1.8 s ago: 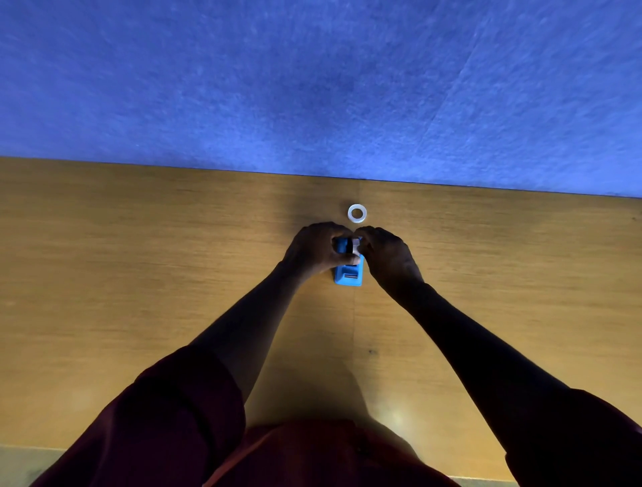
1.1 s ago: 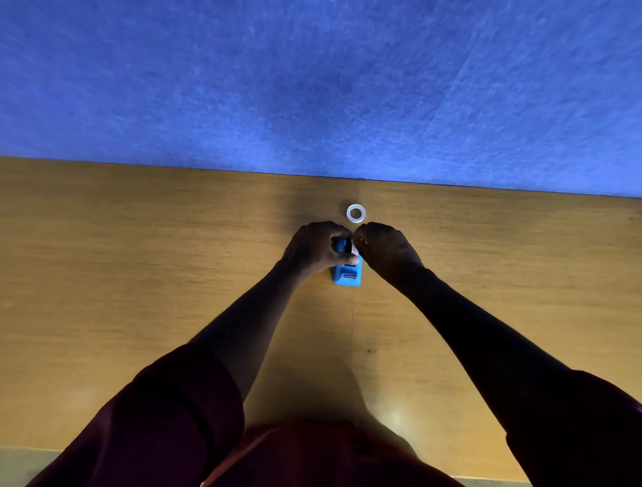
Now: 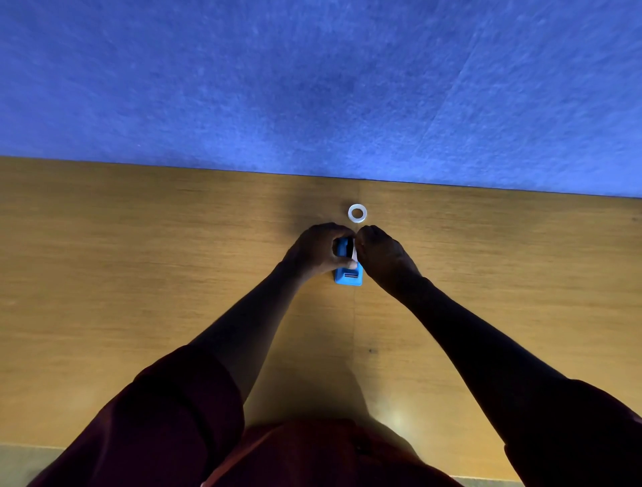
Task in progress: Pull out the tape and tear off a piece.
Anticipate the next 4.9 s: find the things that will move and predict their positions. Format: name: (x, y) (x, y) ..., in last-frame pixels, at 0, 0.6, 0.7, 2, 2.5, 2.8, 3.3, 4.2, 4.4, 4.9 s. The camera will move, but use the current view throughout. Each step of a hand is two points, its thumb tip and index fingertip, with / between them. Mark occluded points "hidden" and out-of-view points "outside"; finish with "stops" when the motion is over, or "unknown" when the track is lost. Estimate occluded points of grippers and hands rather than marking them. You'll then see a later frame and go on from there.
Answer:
white tape roll with black hub: (353, 250) (353, 250) (352, 251) (354, 251) (354, 249) (355, 249) (354, 236) (356, 230) (353, 228) (353, 223)
left hand: (355, 265)/(352, 239) (353, 265)/(353, 240) (353, 265)/(353, 240) (355, 264)/(353, 234) (353, 265)/(355, 236) (355, 261)/(353, 233) (361, 249)/(350, 223) (348, 239)/(345, 223) (350, 239)/(344, 229) (353, 234)/(343, 227)
right hand: (362, 251)/(363, 244) (361, 250)/(362, 245) (363, 247)/(363, 245) (364, 247)/(363, 248) (366, 244)/(368, 237) (366, 253)/(364, 236) (362, 237)/(367, 228) (364, 226)/(365, 223) (361, 224)/(360, 217) (349, 229)/(357, 210)

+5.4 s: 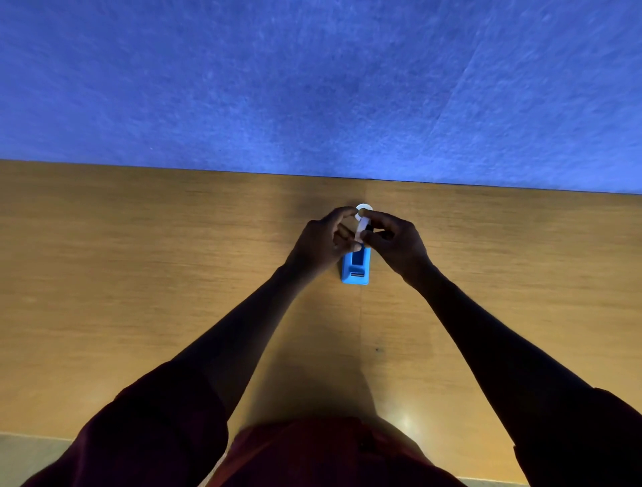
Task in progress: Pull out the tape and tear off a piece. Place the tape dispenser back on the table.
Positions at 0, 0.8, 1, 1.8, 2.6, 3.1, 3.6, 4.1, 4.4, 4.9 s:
white tape roll with black hub: (361, 229) (364, 227) (364, 231) (359, 246) stops
left hand: (359, 247)/(356, 213) (363, 243)/(364, 210) (364, 248)/(364, 215) (359, 262)/(357, 231) stops
right hand: (361, 234)/(361, 216) (369, 235)/(371, 225) (370, 238)/(371, 228) (372, 254)/(370, 236) (367, 254)/(367, 236) (363, 240)/(362, 240) (369, 238)/(366, 241) (363, 240)/(360, 239) (362, 239)/(362, 237) (363, 245)/(364, 239)

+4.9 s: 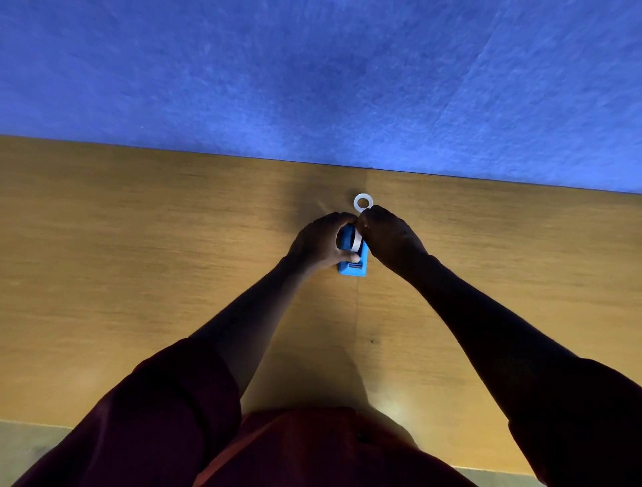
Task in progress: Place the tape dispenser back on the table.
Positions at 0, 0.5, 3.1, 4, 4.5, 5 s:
left hand: (358, 258)/(355, 222) (351, 278)/(356, 224) (348, 276)/(351, 222) (337, 275)/(344, 217) (325, 265)/(319, 230) (325, 266)/(319, 233)
right hand: (362, 236)/(363, 230) (365, 234)/(364, 233) (359, 281)/(357, 274) (374, 282)/(365, 273) (379, 270)/(393, 242) (379, 269)/(392, 244)

